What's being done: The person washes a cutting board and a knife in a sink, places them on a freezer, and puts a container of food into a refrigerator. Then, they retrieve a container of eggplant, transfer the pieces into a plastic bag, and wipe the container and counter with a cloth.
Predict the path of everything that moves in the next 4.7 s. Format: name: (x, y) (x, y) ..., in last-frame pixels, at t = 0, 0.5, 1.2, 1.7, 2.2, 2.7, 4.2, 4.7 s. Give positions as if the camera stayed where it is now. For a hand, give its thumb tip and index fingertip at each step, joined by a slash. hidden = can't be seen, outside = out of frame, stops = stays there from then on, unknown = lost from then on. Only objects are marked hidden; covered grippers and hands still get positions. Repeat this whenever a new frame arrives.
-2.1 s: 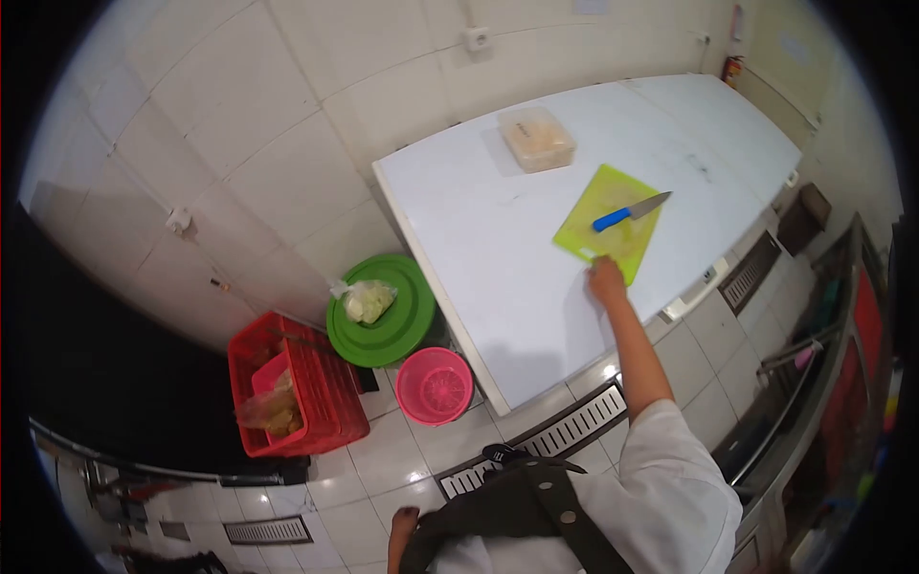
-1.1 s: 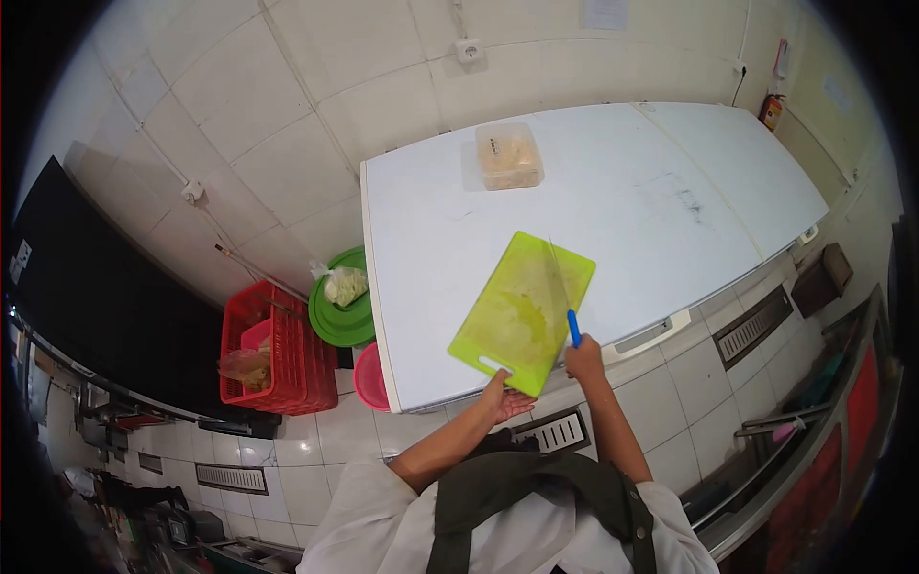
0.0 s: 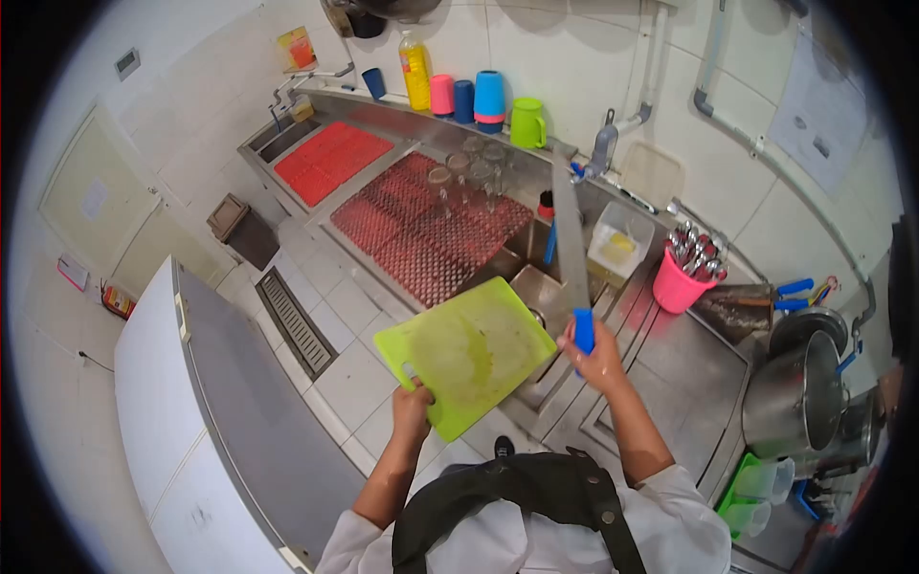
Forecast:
green cutting board: (467, 354) (510, 304) (533, 305) (554, 304) (530, 310) (528, 307) (517, 312) (519, 318)
blue-handled kitchen knife: (574, 265) (542, 114) (560, 108) (577, 287) (543, 302) (545, 295) (565, 273) (558, 270)
left hand: (431, 395)/(438, 382) (492, 298)/(489, 305) (517, 285)/(515, 289) (545, 276)/(542, 279) (515, 280)/(521, 279) (517, 276)/(522, 277) (535, 274)/(537, 260) (549, 277)/(554, 279)
right hand: (563, 336)/(569, 322) (555, 159)/(565, 159) (559, 166)/(568, 162) (552, 330)/(553, 339) (517, 324)/(520, 333) (527, 322)/(530, 330) (548, 323)/(545, 315) (539, 324)/(537, 314)

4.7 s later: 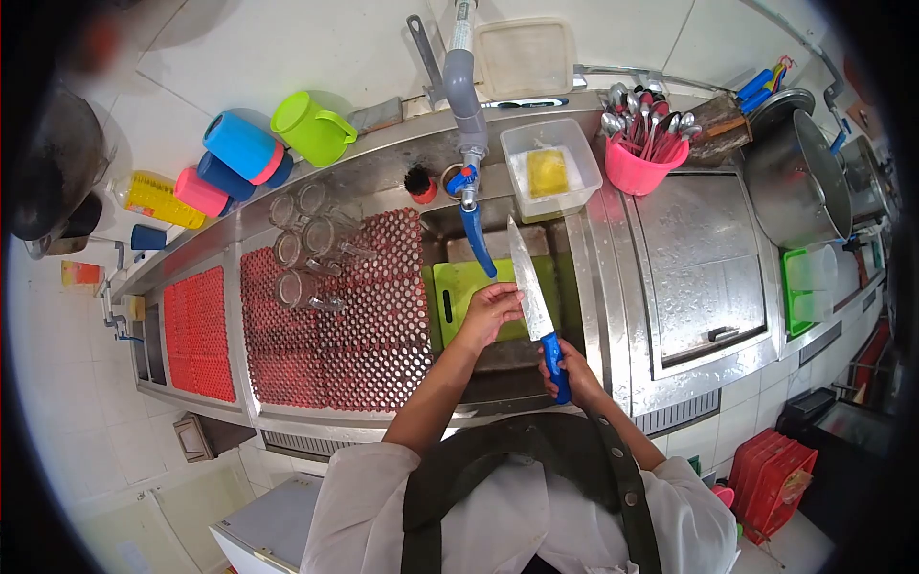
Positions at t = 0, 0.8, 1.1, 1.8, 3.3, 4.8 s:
green cutting board: (485, 300) (485, 300) (485, 300) (485, 300) (512, 298) (655, 339)
blue-handled kitchen knife: (537, 309) (572, 292) (637, 314) (516, 325) (811, 119) hidden
long blue-handled kitchen knife: hidden hidden (751, 91) (751, 91) (751, 91) (801, 213)
left hand: (516, 295)/(520, 288) (517, 288)/(524, 279) (494, 265)/(501, 262) (489, 289)/(489, 291) (538, 331)/(536, 323) (820, 236)/(820, 220)
right hand: (559, 365)/(544, 351) (586, 356)/(592, 337) (632, 363)/(638, 344) (533, 351)/(530, 351) (831, 125)/(827, 117) (843, 262)/(840, 254)

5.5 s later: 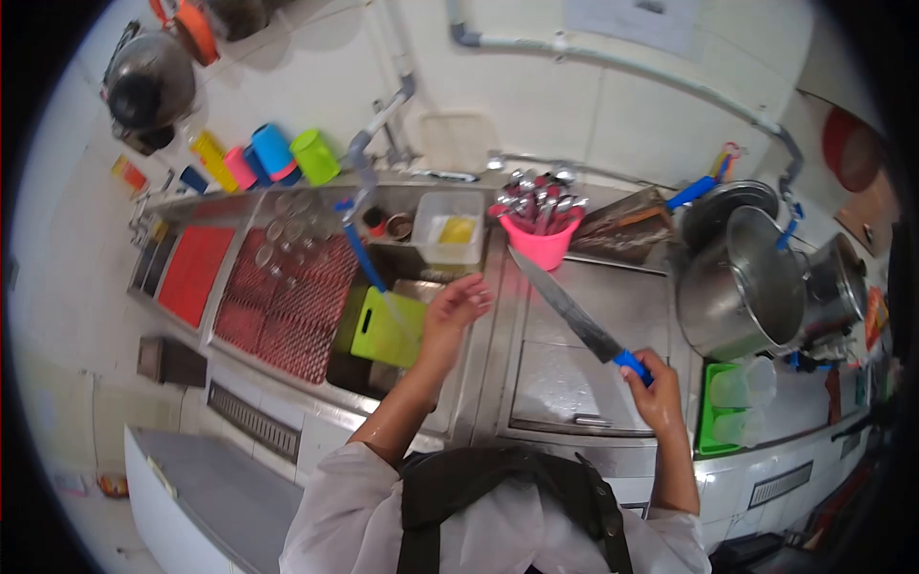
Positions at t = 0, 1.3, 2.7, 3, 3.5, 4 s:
green cutting board: (391, 329) (392, 322) (384, 321) (350, 328) (326, 320) (329, 325)
long blue-handled kitchen knife: (582, 321) (584, 347) stops
yellow sponge: (457, 230) hidden (427, 268) (339, 328) (342, 330) (373, 330)
left hand: (470, 301)/(474, 283) (389, 301)/(390, 295) (369, 321)/(377, 309) (317, 334)/(323, 324) (299, 333)/(301, 324) (299, 342)/(300, 331)
right hand: (626, 371)/(633, 365) (354, 272)/(359, 266) (411, 262)/(420, 247) (342, 327)/(349, 320) (340, 325)/(340, 321) (361, 326)/(364, 324)

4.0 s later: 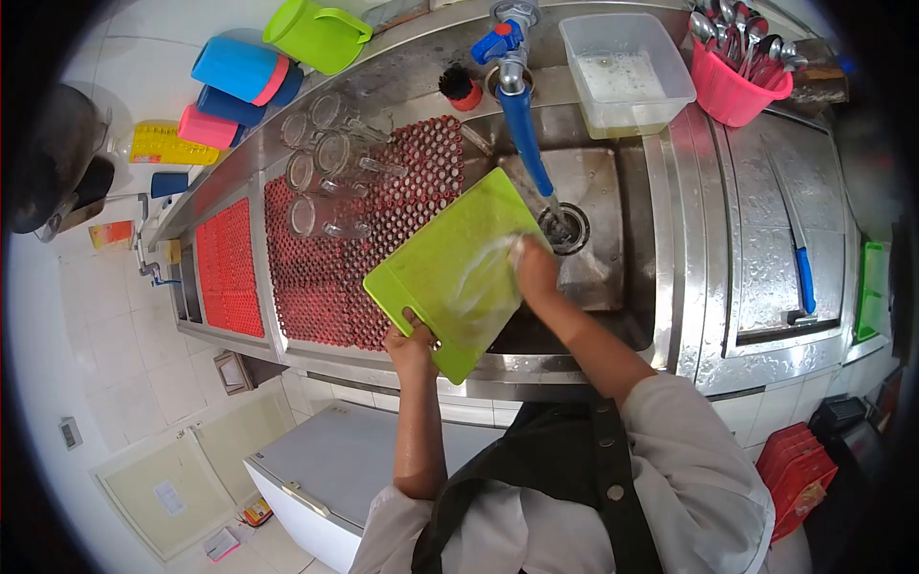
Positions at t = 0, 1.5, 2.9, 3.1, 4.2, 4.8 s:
green cutting board: (457, 273) (466, 258) (546, 203) (541, 204) (547, 204) (555, 238)
yellow sponge: (518, 251) (466, 208) (608, 82) stops
left hand: (428, 328)/(425, 312) (426, 310)/(414, 300) (517, 216)/(513, 194) (516, 216)/(511, 193) (545, 197)/(541, 186) (559, 235)/(565, 216)
right hand: (504, 253)/(505, 248) (471, 205)/(471, 204) (536, 177)/(539, 192) (532, 176)/(540, 193) (516, 188)/(505, 175) (522, 219)/(515, 207)

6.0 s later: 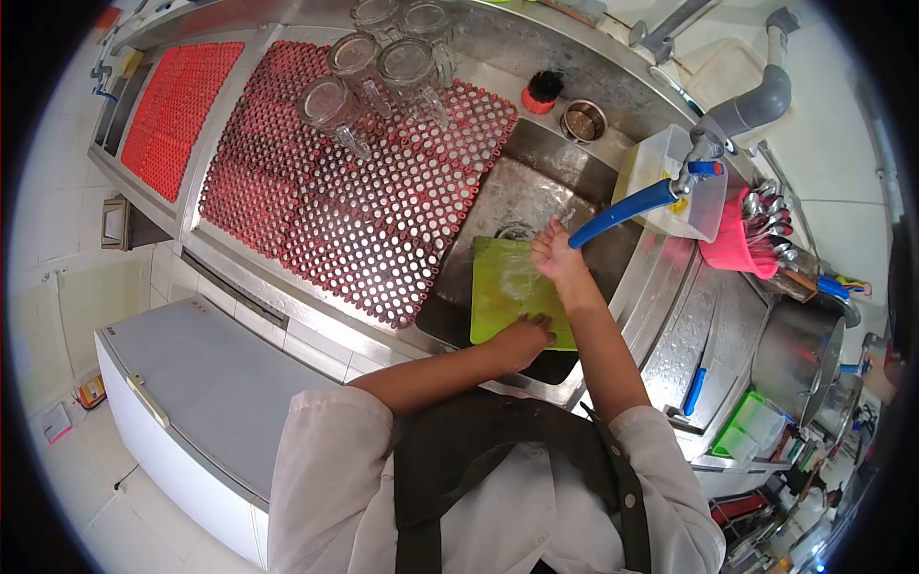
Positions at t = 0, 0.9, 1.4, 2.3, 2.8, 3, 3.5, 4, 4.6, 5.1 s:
green cutting board: (520, 293) (519, 346) (395, 329) (304, 534) outside outside outside outside outside hidden
long blue-handled kitchen knife: (705, 359) (705, 359) (705, 359) (431, 543) (316, 568) outside outside outside outside hidden
clear lidded food container: hidden hidden hidden outside outside outside outside outside outside (653, 543)
left hand: (534, 346)/(546, 338) (450, 394)/(476, 392) (344, 495)/(339, 498) outside outside outside outside outside outside (659, 542)/(653, 537)
right hand: (551, 218)/(554, 236) (712, 185)/(727, 169) (713, 228)/(727, 202) (493, 399)/(491, 381) (337, 569)/(328, 568) outside outside outside outside (636, 566)/(635, 553)

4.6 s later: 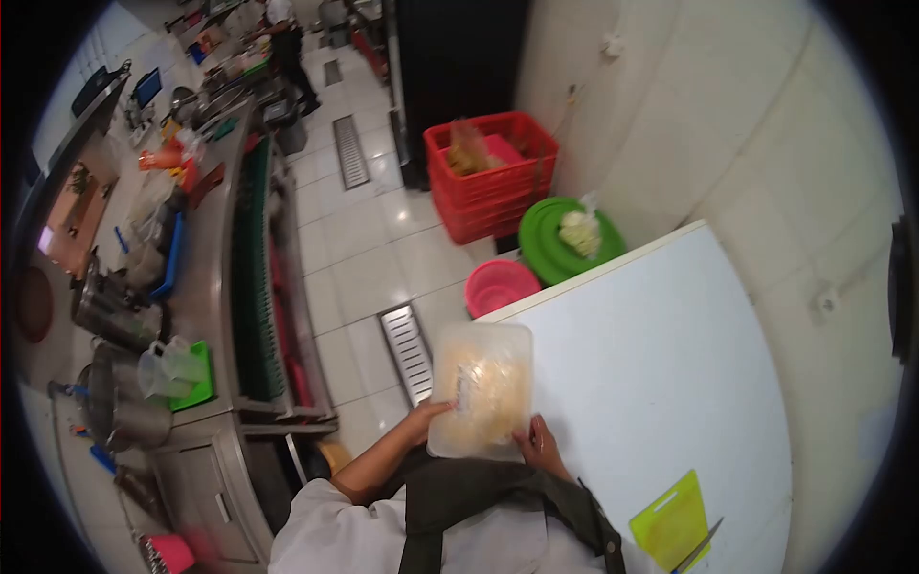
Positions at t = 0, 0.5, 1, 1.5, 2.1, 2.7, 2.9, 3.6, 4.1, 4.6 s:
clear lidded food container: (481, 390) (317, 293) (351, 153) (343, 90) (334, 45) (336, 31) (339, 29) (348, 20) stops
glass refrigerator door: hidden (419, 12) (419, 12) (419, 12) (419, 12) (405, 23) (414, 24) (325, 21) (307, 16) (324, 20)
left hand: (454, 402)/(463, 398) (297, 310)/(312, 309) (311, 154)/(325, 169) (272, 199)/(277, 212) (316, 48)/(323, 53) (321, 30)/(324, 33) (324, 28)/(328, 32) (332, 15)/(338, 19) (338, 8)/(341, 13) (340, 11)/(344, 17)
right hand: (517, 431)/(528, 431) (339, 293)/(347, 294) (359, 148)/(361, 152) (353, 78)/(353, 86) (338, 38)/(338, 44) (386, 34)/(393, 34) (391, 37)/(397, 38) (305, 71)/(301, 73) (285, 93)/(276, 99) (295, 102)/(292, 109)

